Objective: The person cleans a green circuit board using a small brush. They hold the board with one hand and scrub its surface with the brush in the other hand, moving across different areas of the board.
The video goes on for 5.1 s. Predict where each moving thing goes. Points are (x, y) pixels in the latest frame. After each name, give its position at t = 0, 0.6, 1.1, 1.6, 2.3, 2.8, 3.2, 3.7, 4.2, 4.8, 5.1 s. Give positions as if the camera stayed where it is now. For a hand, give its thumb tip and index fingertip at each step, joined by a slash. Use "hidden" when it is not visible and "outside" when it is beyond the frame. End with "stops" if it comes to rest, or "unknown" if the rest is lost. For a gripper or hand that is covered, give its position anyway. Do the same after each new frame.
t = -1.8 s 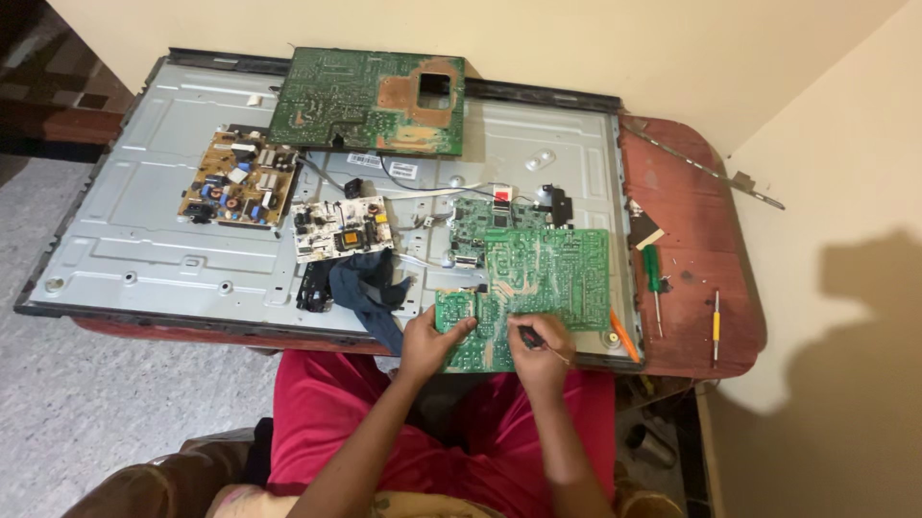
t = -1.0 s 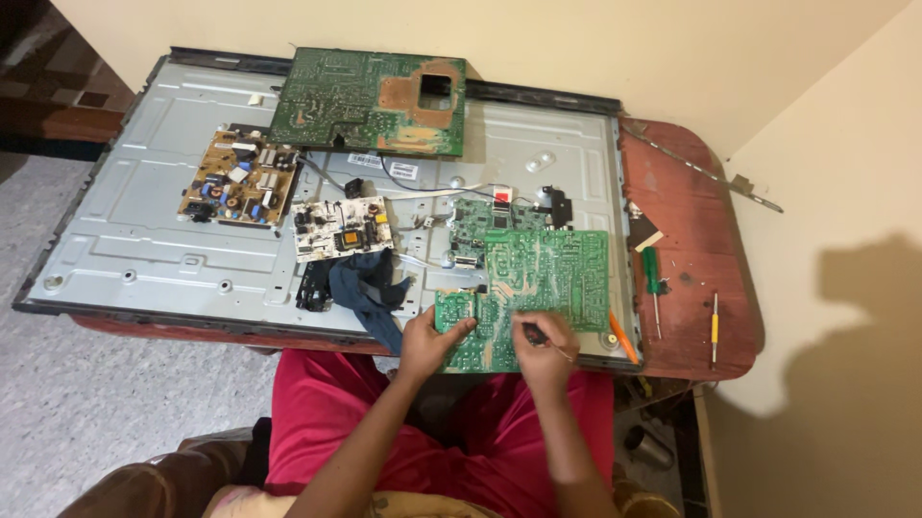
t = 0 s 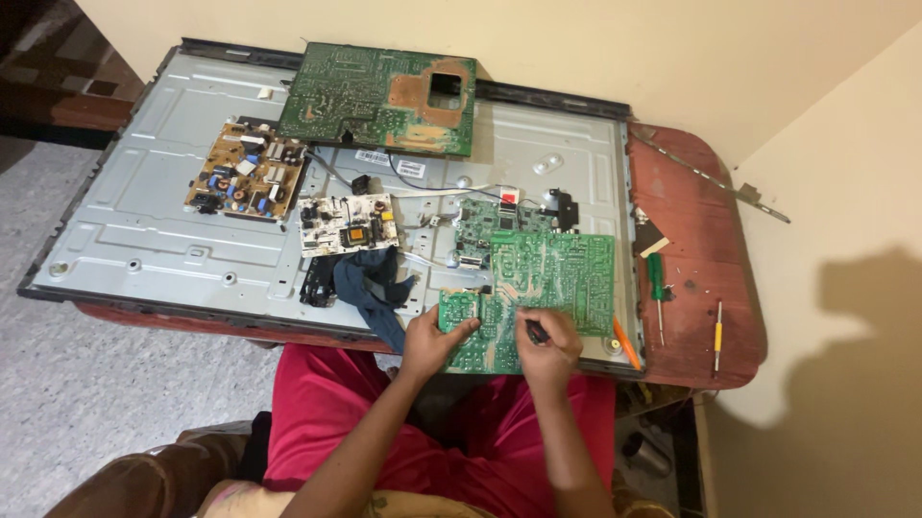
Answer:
orange-handled brush: (622, 337) (622, 337) (622, 337) (622, 337) (621, 323) (529, 360) (552, 340) (518, 363) (654, 322) (635, 298) (630, 299)
thin dark-handled scraper tool: (539, 334) (534, 346) (531, 345) (554, 335) (639, 341) hidden hidden hidden (664, 327) (639, 329) (642, 330)
left hand: (475, 324)/(461, 315) (475, 323)/(461, 316) (476, 325)/(461, 315) (475, 324)/(463, 316) (473, 322)/(461, 316) (475, 320)/(463, 314) (472, 315)/(461, 314) (457, 306)/(453, 315) stops
right hand: (519, 313)/(527, 313) (513, 319)/(519, 320) (510, 321)/(514, 326) (526, 323)/(529, 320) (628, 336)/(642, 336) (553, 391)/(552, 369) (561, 378)/(552, 369) (549, 389)/(545, 373) (651, 353)/(662, 343) (624, 327)/(639, 315) (630, 327)/(639, 312)

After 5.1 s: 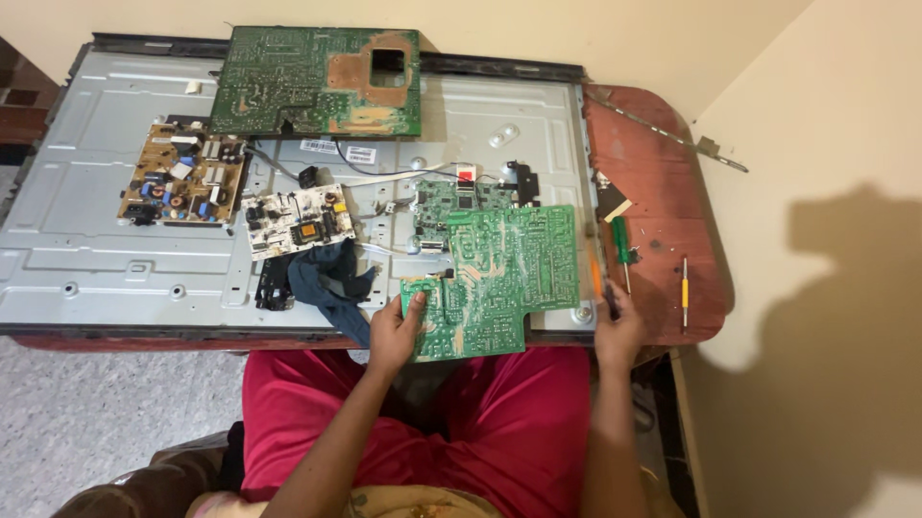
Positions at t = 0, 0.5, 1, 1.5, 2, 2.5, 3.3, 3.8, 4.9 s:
orange-handled brush: (595, 270) (582, 271) (577, 289) stops
thin dark-handled scraper tool: (611, 299) (594, 285) (633, 295) (530, 310) (523, 315) (515, 338) (500, 320) (499, 329) (504, 345)
left hand: (420, 294)/(418, 310) (420, 294)/(418, 309) (434, 304)/(425, 303) stops
right hand: (599, 297)/(606, 282) (582, 279)/(585, 272) (634, 292)/(627, 289) (498, 302)/(498, 288) (498, 308)/(494, 296) (489, 317)/(488, 308) (483, 302)/(481, 293) (481, 312)/(481, 302) (485, 328)/(486, 316)

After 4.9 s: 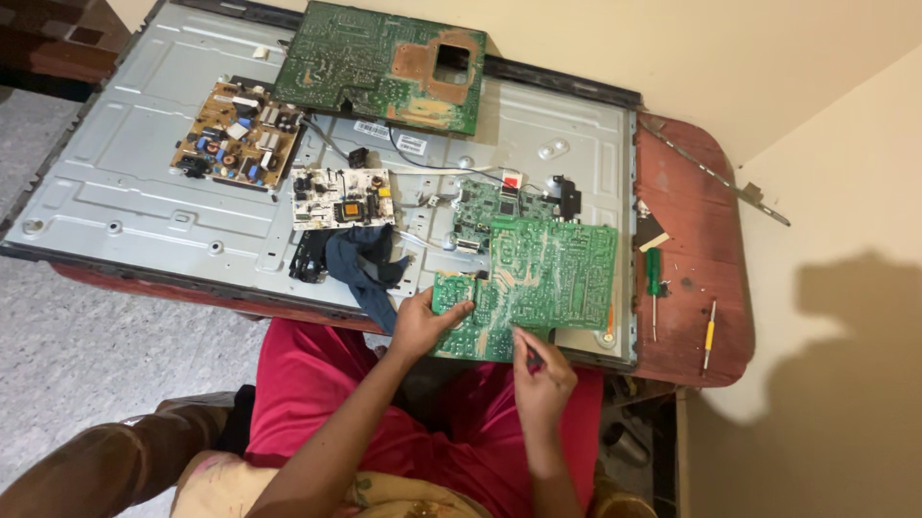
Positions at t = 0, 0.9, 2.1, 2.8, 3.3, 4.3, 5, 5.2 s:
thin dark-handled scraper tool: (534, 357) (533, 354) (544, 366) (551, 360) (538, 353) (531, 359) (540, 323) (538, 339)
right hand: (518, 336)/(521, 325) (519, 330)/(520, 320) (519, 341)/(524, 332) (533, 341)/(538, 333) (520, 329)/(520, 322) (514, 338)/(517, 330) (522, 305)/(527, 296) (519, 319)/(521, 312)

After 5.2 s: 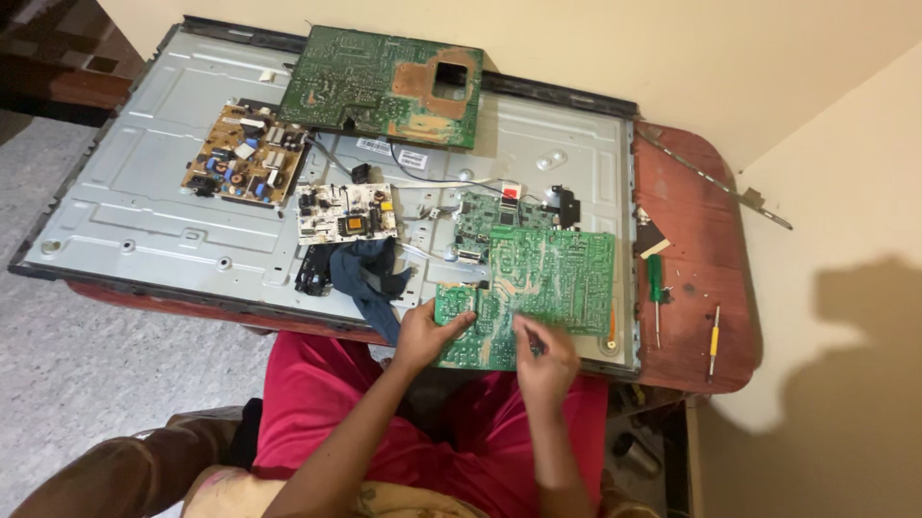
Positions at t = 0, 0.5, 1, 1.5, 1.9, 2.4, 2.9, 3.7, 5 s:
thin dark-handled scraper tool: (536, 342) (536, 325) (538, 324) (525, 336) (527, 364) (533, 369) (530, 359) (519, 370) (522, 382)
right hand: (517, 324)/(519, 317) (518, 309)/(520, 301) (521, 309)/(524, 300) (511, 316)/(511, 306) (511, 335)/(511, 324) (518, 343)/(519, 329) (517, 334)/(515, 325) (508, 353)/(511, 336) (509, 357)/(511, 342)

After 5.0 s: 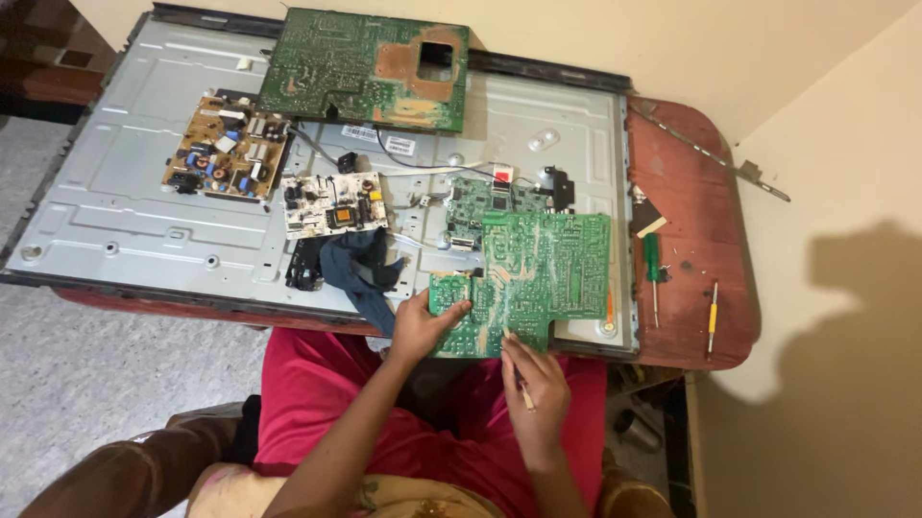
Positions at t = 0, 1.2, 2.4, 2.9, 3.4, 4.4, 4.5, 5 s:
thin dark-handled scraper tool: (519, 374) (515, 373) (516, 370) (523, 360) (532, 365) stops

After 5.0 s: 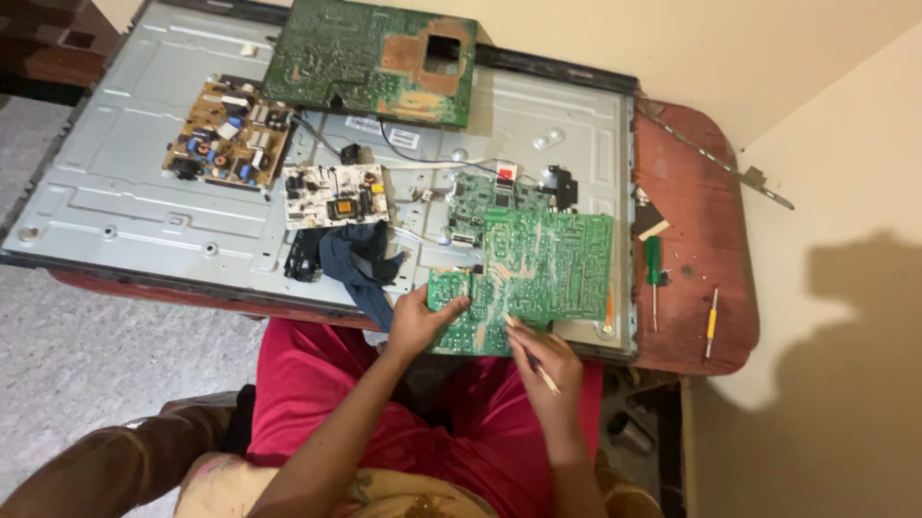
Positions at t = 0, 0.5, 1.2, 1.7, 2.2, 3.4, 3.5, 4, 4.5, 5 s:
orange-handled brush: (608, 307) (608, 307) (664, 293) (585, 342) (501, 349) (666, 324) (632, 299) (587, 330) stops
thin dark-handled scraper tool: (536, 363) (626, 360) hidden hidden hidden hidden (644, 328) (621, 322) (604, 353) (521, 350)
left hand: (464, 304)/(445, 301) (463, 302)/(450, 297) (460, 300)/(452, 295) (464, 298)/(453, 296) (452, 286)/(446, 303) (450, 287)/(446, 299) (451, 286)/(445, 300) (449, 284)/(444, 301) (449, 284)/(446, 298) (458, 293)/(445, 297)
right hand: (512, 338)/(511, 322) (632, 348)/(607, 358) (655, 313)/(659, 302) (580, 375)/(583, 352) (535, 376)/(531, 363) (648, 355)/(674, 338) (631, 332)/(652, 319) (611, 321)/(618, 304) (619, 340)/(601, 348) (492, 338)/(493, 323)

